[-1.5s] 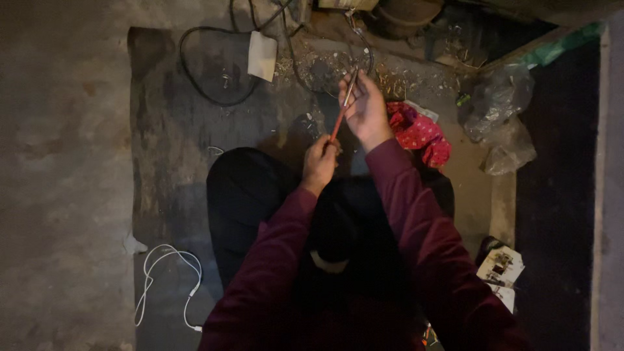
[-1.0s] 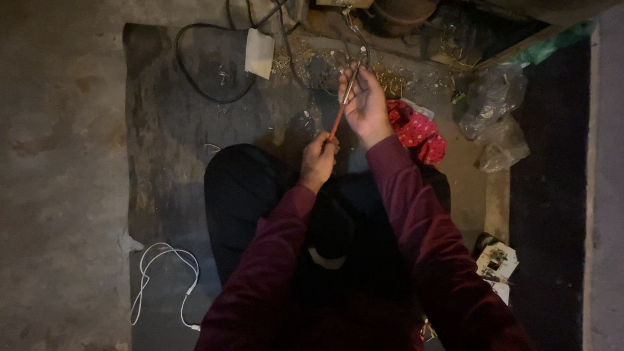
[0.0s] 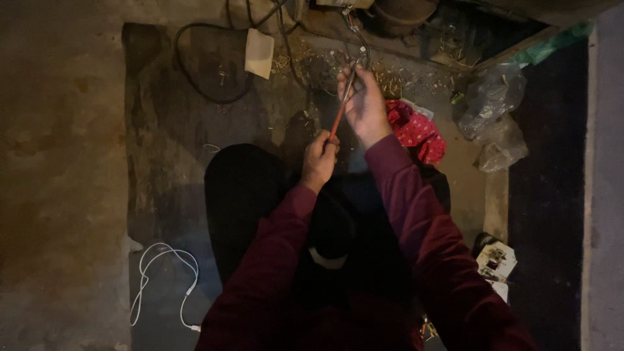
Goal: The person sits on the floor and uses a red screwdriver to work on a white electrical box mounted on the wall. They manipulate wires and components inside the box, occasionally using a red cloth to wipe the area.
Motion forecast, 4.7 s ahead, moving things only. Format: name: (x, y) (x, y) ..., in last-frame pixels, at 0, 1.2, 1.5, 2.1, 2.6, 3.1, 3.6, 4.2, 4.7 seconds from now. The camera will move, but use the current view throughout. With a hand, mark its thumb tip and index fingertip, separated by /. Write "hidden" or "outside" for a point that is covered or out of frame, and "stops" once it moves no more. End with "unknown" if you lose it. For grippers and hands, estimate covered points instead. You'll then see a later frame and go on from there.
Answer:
red screwdriver: (337, 120) (379, 202) (399, 195) (408, 170) (353, 165) (356, 152) (392, 147) (387, 150) (381, 147)
left hand: (332, 143)/(336, 143) (394, 218)/(394, 211) (424, 198)/(415, 194) (438, 83)/(433, 90) (354, 79)/(356, 89) (317, 44)/(323, 50) (359, 56)/(366, 62) (355, 53)/(366, 57) (352, 57)/(359, 52)
right hand: (361, 70)/(355, 69) (400, 224)/(381, 217) (396, 261)/(380, 248) (399, 210)/(393, 195) (360, 201)/(363, 172) (365, 197)/(367, 166) (395, 193)/(403, 164) (392, 194)/(397, 165) (390, 189)/(390, 162)

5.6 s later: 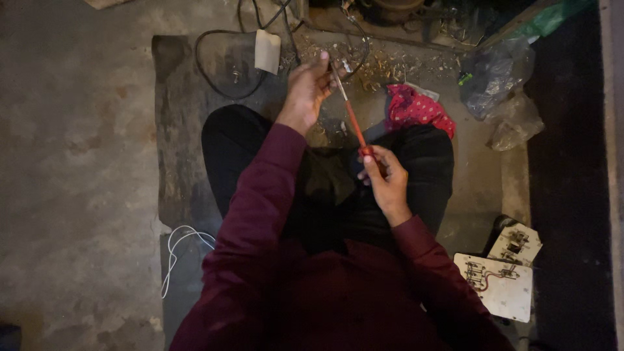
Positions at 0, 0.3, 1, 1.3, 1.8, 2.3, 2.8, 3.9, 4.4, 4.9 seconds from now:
red screwdriver: (356, 126) (356, 126) (355, 124) (361, 114) (351, 85) (349, 70) (347, 65) (346, 60) stops
left hand: (325, 54)/(328, 60) (327, 55)/(330, 63) (322, 52)/(332, 54) (309, 75)/(320, 72) (300, 111)/(302, 103) (303, 116)/(305, 110) (307, 114)/(308, 109) (307, 116)/(309, 108) (311, 115)/(309, 107) (327, 9)/outside
right hand: (367, 160)/(368, 150) (364, 161)/(372, 146) (357, 166)/(369, 146) (359, 152)/(370, 137) (349, 110)/(357, 98) (345, 96)/(354, 83) (343, 90)/(352, 79) (342, 87)/(351, 76) (342, 80)/(347, 72) (345, 86)/(347, 80)

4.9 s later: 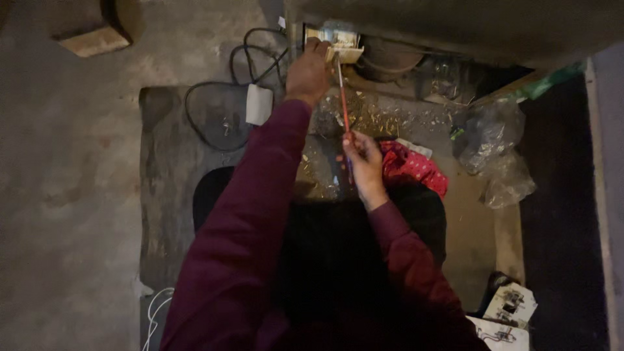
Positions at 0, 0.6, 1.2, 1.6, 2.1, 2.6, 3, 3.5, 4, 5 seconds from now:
red screwdriver: (346, 117) (346, 107) stops
left hand: (329, 68)/(325, 44) (323, 47)/(324, 35) (326, 42)/(321, 29) (326, 40)/(321, 29) (323, 40)/(318, 31) (326, 39)/(322, 32) (323, 40)/(317, 30) (324, 40)/(320, 31) (321, 41)/(319, 31) (321, 44)/(321, 29)
right hand: (346, 142)/(348, 135) (344, 131)/(345, 125) stops

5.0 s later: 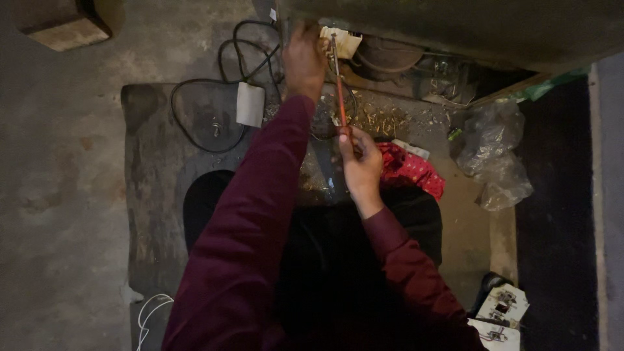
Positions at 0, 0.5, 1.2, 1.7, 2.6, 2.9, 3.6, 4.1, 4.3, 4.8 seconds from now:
red screwdriver: (342, 106) (338, 115) (339, 113) (337, 108) (343, 105) (343, 103) (342, 107) (344, 118) (344, 121) (348, 143)
white electrical box: (339, 42) (331, 44) (330, 43) (333, 38) (339, 41) (341, 40) (340, 44) (339, 60) stops
left hand: (317, 40)/(318, 24) (311, 53)/(316, 42) (313, 51)/(314, 39) (314, 48)/(314, 31) (318, 43)/(318, 27) (317, 46)/(319, 27) (323, 50)/(305, 35) (323, 160)/(331, 154) (370, 209)/(350, 180) (351, 218)/(352, 198)
right hand: (342, 138)/(343, 130) (342, 148)/(343, 140) (342, 144)/(342, 137) (341, 140)/(339, 133) (347, 138)/(346, 131) (346, 134)/(344, 129) (350, 134)/(342, 130) (357, 133)/(344, 130) (357, 134)/(340, 129) (354, 138)/(337, 126)

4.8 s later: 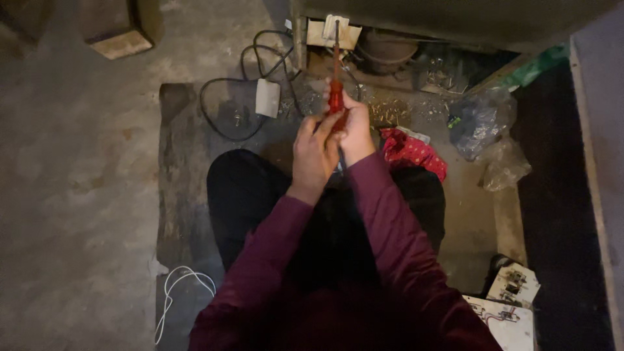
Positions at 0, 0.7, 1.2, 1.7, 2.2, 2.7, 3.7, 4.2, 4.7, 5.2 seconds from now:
red screwdriver: (336, 83) (334, 83) (329, 78) (331, 74) (335, 80) (340, 78) (339, 74) (343, 74) (349, 73) (350, 76)
left hand: (339, 134)/(338, 114) (332, 137)/(322, 131) (329, 127)/(312, 121) (336, 128)/(328, 115) (342, 129)/(335, 120) (348, 126)/(340, 121) (343, 130)/(329, 116) (301, 125)/(295, 117) (301, 151)/(303, 140) (326, 130)/(325, 115)
right hand: (345, 90)/(330, 82) (340, 87)/(324, 88) (338, 83)/(315, 86) (334, 80)/(324, 88) (329, 88)/(334, 103) (349, 81)/(327, 88) (342, 83)/(336, 93) (346, 96)/(335, 100) (344, 95)/(347, 102) (341, 97)/(354, 108)

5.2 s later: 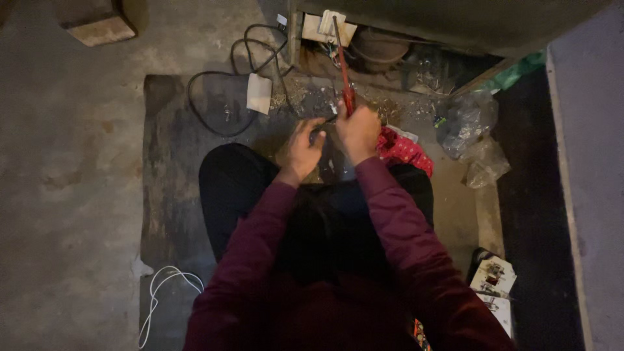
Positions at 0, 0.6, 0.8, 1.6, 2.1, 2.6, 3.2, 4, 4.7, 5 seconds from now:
red screwdriver: (346, 82) (340, 84) (339, 86) (337, 86) (348, 86) (344, 86) (343, 80) (339, 81) (336, 82) (330, 89)
left hand: (322, 135)/(320, 120) (297, 155)/(293, 138) (306, 153)/(304, 136) (319, 147)/(309, 115) (320, 116)/(309, 88) (321, 115)/(311, 91) (321, 103)/(314, 87) (324, 101)/(317, 104) (333, 128)/(335, 131) (329, 136)/(323, 134)
right hand: (337, 103)/(349, 113) (332, 107)/(345, 104) (334, 106)/(331, 114) (343, 90)/(330, 94) (343, 101)/(352, 113) (340, 103)/(350, 105) (348, 80)/(341, 88) (348, 79)/(330, 88) (334, 85)/(338, 103) (336, 101)/(326, 99)

